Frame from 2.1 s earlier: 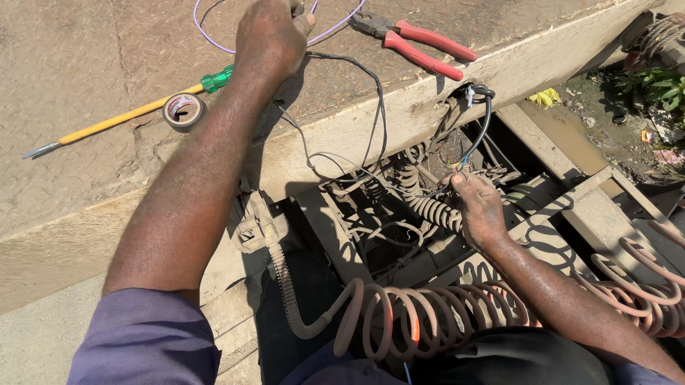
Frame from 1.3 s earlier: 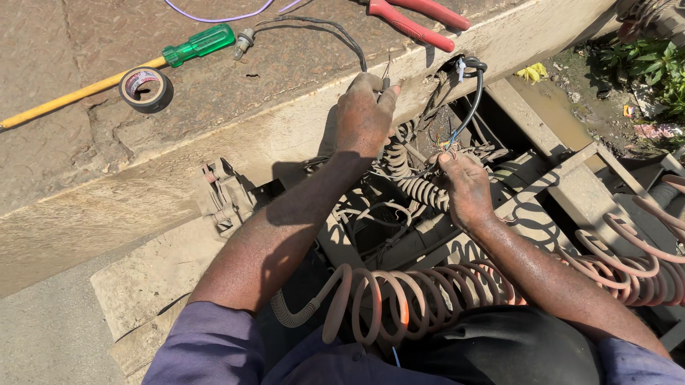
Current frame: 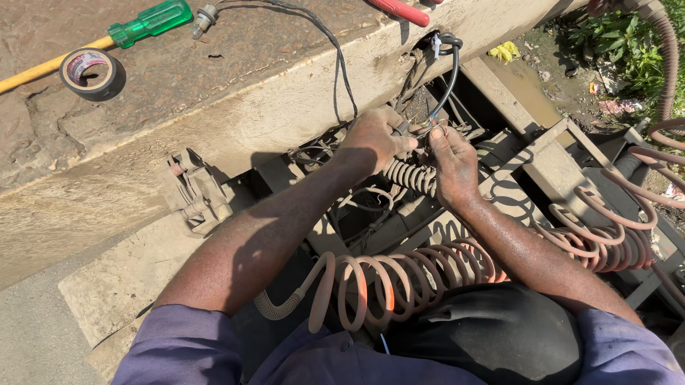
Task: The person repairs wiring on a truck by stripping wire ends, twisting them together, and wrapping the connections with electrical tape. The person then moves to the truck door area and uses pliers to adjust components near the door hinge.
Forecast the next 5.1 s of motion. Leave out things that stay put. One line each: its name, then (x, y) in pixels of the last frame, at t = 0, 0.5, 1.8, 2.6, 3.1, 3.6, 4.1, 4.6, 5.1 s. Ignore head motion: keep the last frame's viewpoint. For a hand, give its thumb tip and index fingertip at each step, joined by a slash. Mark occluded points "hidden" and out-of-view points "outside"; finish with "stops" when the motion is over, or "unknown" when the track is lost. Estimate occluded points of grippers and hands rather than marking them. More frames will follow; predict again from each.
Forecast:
test lamp with black leads and probes: (338, 51) (338, 51) (339, 54) (341, 54) (339, 58) (334, 47) (332, 42) stops
left hand: (413, 143)/(400, 133) (412, 145)/(398, 129) (417, 135)/(412, 135) (417, 140)/(411, 132) (412, 119)/(396, 110) (387, 82)/(392, 88) (375, 65)/(382, 68) stops
right hand: (438, 131)/(422, 131) (441, 131)/(423, 132) (417, 148)/(420, 144) (414, 152)/(423, 154) (417, 150)/(423, 149) (419, 147)/(425, 144) stops

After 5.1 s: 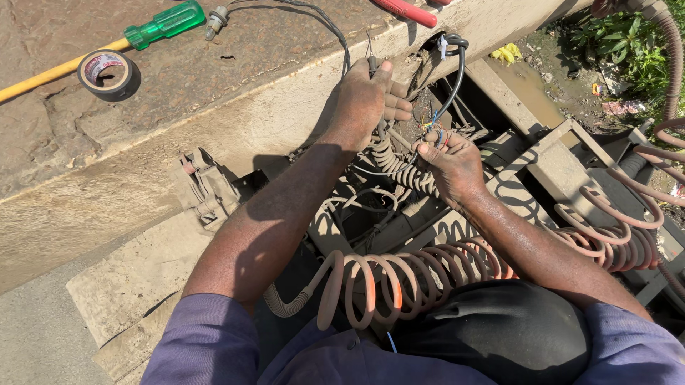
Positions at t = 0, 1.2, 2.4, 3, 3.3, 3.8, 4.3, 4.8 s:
test lamp with black leads and probes: (340, 38) (345, 53) (348, 54) (342, 38) (343, 38) (344, 40) (347, 56) (346, 59)
left hand: (384, 63)/(389, 67) (422, 140)/(420, 141) (419, 142)/(416, 146) (387, 66)/(393, 75) (389, 68)/(390, 75) (390, 68)/(392, 72) (425, 143)/(417, 140) (419, 138)/(414, 140)
right hand: (423, 146)/(427, 140) (426, 147)/(433, 134) (426, 150)/(428, 131) (425, 147)/(427, 129) (426, 147)/(428, 129) (427, 148)/(428, 130) (425, 149)/(426, 130) (425, 145)/(423, 126)

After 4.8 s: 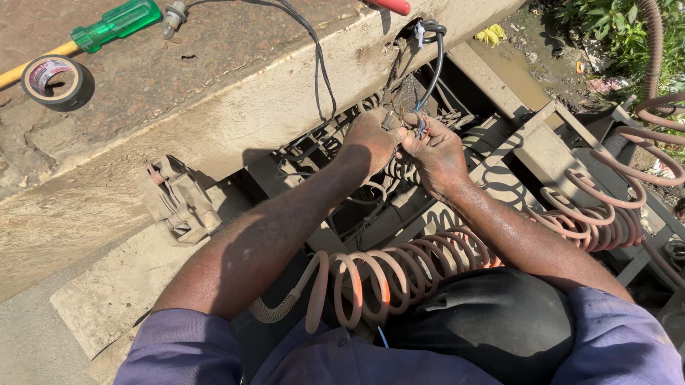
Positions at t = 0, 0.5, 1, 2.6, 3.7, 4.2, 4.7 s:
test lamp with black leads and probes: (319, 51) (316, 49) (320, 52) (313, 24) (328, 54) (303, 92) (270, 143)
left hand: (400, 131)/(395, 133) (384, 124)/(369, 121) (406, 130)/(391, 120) (364, 49)/(362, 67) (398, 117)/(386, 109) unknown
right hand: (406, 138)/(403, 118) (418, 127)/(423, 120) (411, 135)/(397, 125) (422, 128)/(410, 131) (438, 121)/(421, 117) (457, 122)/(458, 114) (448, 134)/(454, 111)

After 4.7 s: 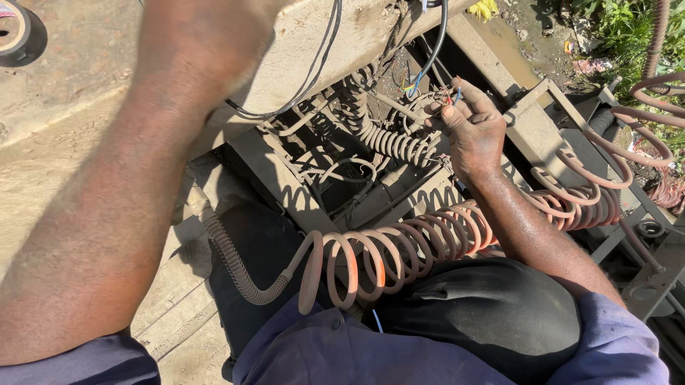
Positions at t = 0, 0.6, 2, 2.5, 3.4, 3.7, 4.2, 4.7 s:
dusty coiled cable with coloured wire ends: (396, 144) (422, 149) (419, 147) (423, 151) (422, 153) (422, 156) (412, 162) (417, 150)
right hand: (449, 107)/(454, 83) (476, 85)/(476, 69) (455, 109)/(449, 110) (462, 120)/(458, 123) (464, 113)/(457, 117) (458, 120)/(454, 123) (459, 120)/(452, 120) (454, 108)/(449, 108)

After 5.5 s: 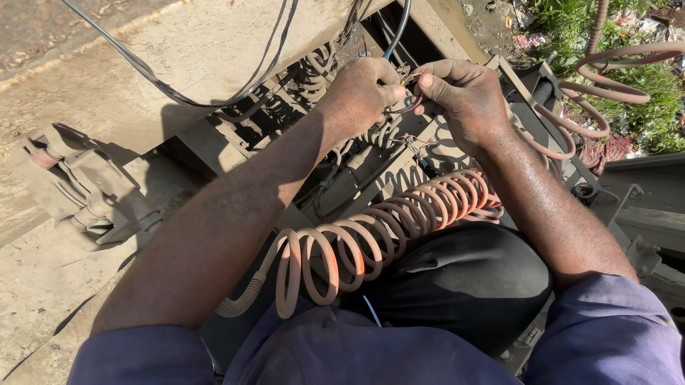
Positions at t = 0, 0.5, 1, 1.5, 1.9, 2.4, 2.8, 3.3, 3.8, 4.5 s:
test lamp with black leads and probes: (209, 105) (209, 105) (209, 105) (209, 105) (209, 105) (209, 105) (209, 105) (209, 105) (209, 105) (214, 128)
dusty coiled cable with coloured wire ends: (385, 130) (383, 128) (377, 126) (379, 124) (385, 125) (379, 126) (378, 129) (364, 135) stops
left hand: (402, 88)/(398, 92) (389, 67)/(390, 76) (374, 43)/(385, 50) (374, 37)/(378, 37) (388, 59)/(390, 58) (379, 53)/(385, 49) (364, 39)/(367, 22) (364, 38)/(362, 22) outside (32, 38)/outside
right hand: (426, 78)/(418, 75) (426, 90)/(422, 73) (451, 64)/(452, 56) (443, 76)/(453, 21) (402, 86)/(402, 82) (378, 97)/(372, 92) (391, 80)/(382, 78) (371, 98)/(370, 93) (360, 115)/(354, 106) (354, 122)/(349, 101)

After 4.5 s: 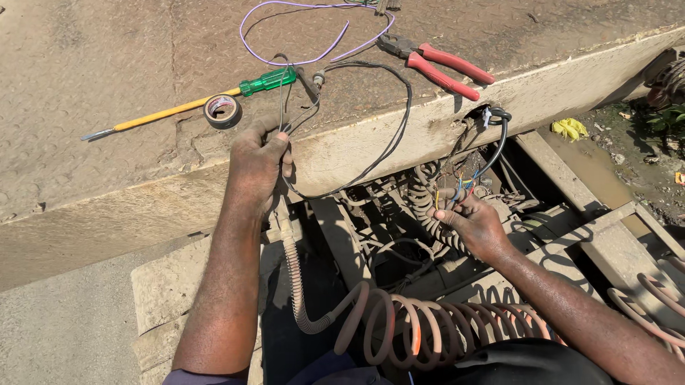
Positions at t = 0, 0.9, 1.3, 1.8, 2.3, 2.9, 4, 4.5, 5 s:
test lamp with black leads and probes: (342, 186) (382, 131) (407, 122) (423, 118) (394, 168) (360, 173) (345, 130) (345, 121) (342, 133)
dusty coiled cable with coloured wire ends: (444, 228) (444, 233) (451, 236) (458, 240) (455, 234) (444, 233) (444, 232) (449, 228) (442, 229)
left hand: (285, 134)/(286, 118) (380, 186)/(380, 178) (383, 129)/(381, 135) (412, 127)/(422, 132) (346, 88)/(348, 89) (331, 81)/(344, 80) unknown
right hand: (439, 215)/(440, 200) (404, 142)/(397, 138) (405, 163)/(402, 165) (415, 166)/(410, 170) (454, 137)/(446, 139) (413, 144)/(405, 141) (380, 200)/(373, 198) (425, 192)/(421, 201) (429, 175)/(419, 177)

